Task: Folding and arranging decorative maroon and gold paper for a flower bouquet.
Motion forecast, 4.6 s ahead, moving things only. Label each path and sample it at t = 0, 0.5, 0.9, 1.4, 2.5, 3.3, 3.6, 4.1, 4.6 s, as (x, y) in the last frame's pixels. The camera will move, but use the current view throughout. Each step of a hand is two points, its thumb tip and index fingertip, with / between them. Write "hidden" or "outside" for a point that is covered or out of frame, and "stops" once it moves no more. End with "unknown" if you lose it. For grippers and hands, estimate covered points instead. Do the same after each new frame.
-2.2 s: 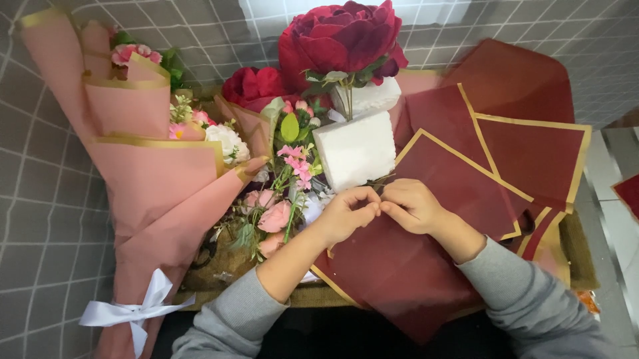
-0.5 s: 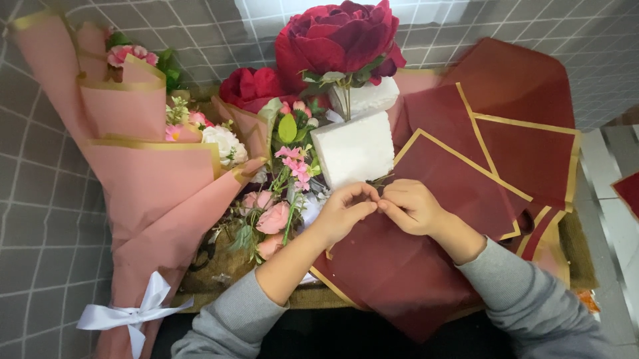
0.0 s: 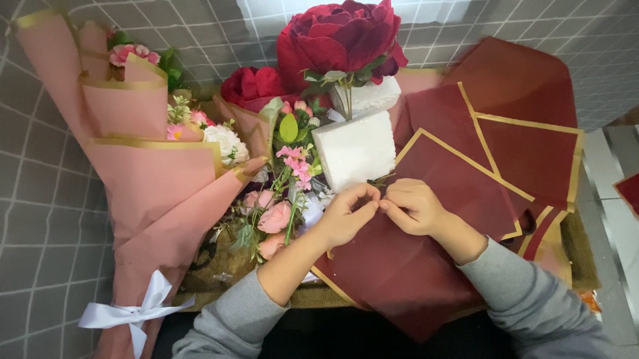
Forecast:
right hand: (382, 197)/(388, 215) (381, 202)/(397, 217) (381, 203)/(397, 214) (381, 210)/(397, 214) (386, 198)/(391, 216) (382, 198)/(388, 214) (379, 200)/(389, 215) (379, 206)/(391, 216) (400, 208)/(391, 219)

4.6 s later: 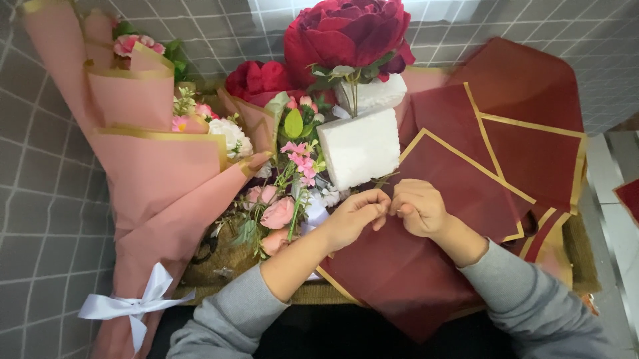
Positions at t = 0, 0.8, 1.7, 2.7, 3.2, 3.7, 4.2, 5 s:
left hand: (382, 207)/(385, 213) (383, 196)/(382, 214) (381, 194)/(385, 209) (386, 230)/(377, 241) (383, 234)/(367, 245) (392, 224)/(393, 237) (398, 233)/(401, 230) (402, 257)/(399, 254)
right hand: (405, 207)/(395, 218) (389, 199)/(393, 215) (388, 186)/(401, 210) (396, 227)/(410, 240) (404, 213)/(401, 242) (449, 208)/(432, 206) (462, 196)/(458, 208) (427, 218)/(427, 197)

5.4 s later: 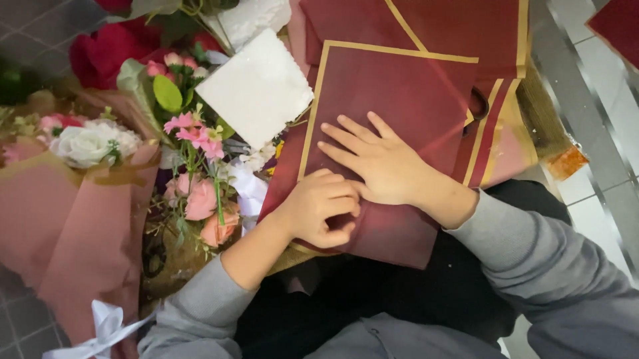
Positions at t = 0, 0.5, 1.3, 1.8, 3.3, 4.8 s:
left hand: (358, 227)/(354, 216) (359, 222)/(367, 205) (343, 178)/(340, 170) (367, 200)/(338, 126) (370, 215)/(358, 145) (342, 188)/(365, 179)
right hand: (347, 184)/(327, 145) (375, 95)/(372, 63) (348, 154)/(341, 165) (341, 129)/(329, 130) (376, 155)/(355, 152) (338, 192)/(320, 145)

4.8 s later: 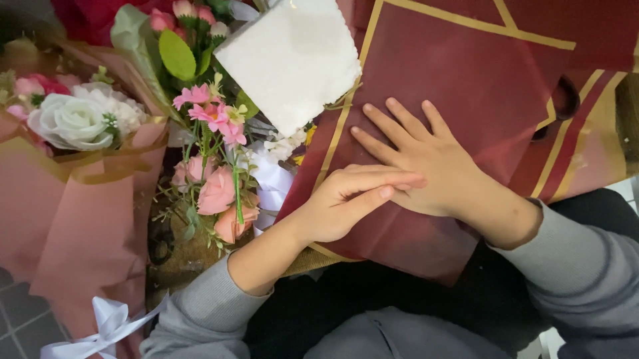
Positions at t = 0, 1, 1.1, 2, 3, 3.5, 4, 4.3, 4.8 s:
maroon paper sheet with gold border: (439, 135) (442, 141) (442, 138) (441, 148) (439, 147) (440, 171) stops
left hand: (390, 191)/(418, 182) (398, 276)/(422, 256) (397, 273)/(433, 251) (408, 272)/(430, 253) (380, 177)/(385, 176) (388, 173)/(395, 158) (376, 161)/(374, 165) (366, 156)/(375, 164) (378, 181)/(376, 187)
right hand: (375, 186)/(360, 130) (419, 160)/(421, 96) (403, 185)/(396, 134) (413, 156)/(406, 100) (458, 44)/(451, 49) (447, 205)/(432, 167) (460, 206)/(464, 212) (483, 227)/(468, 235) (468, 227)/(435, 217)

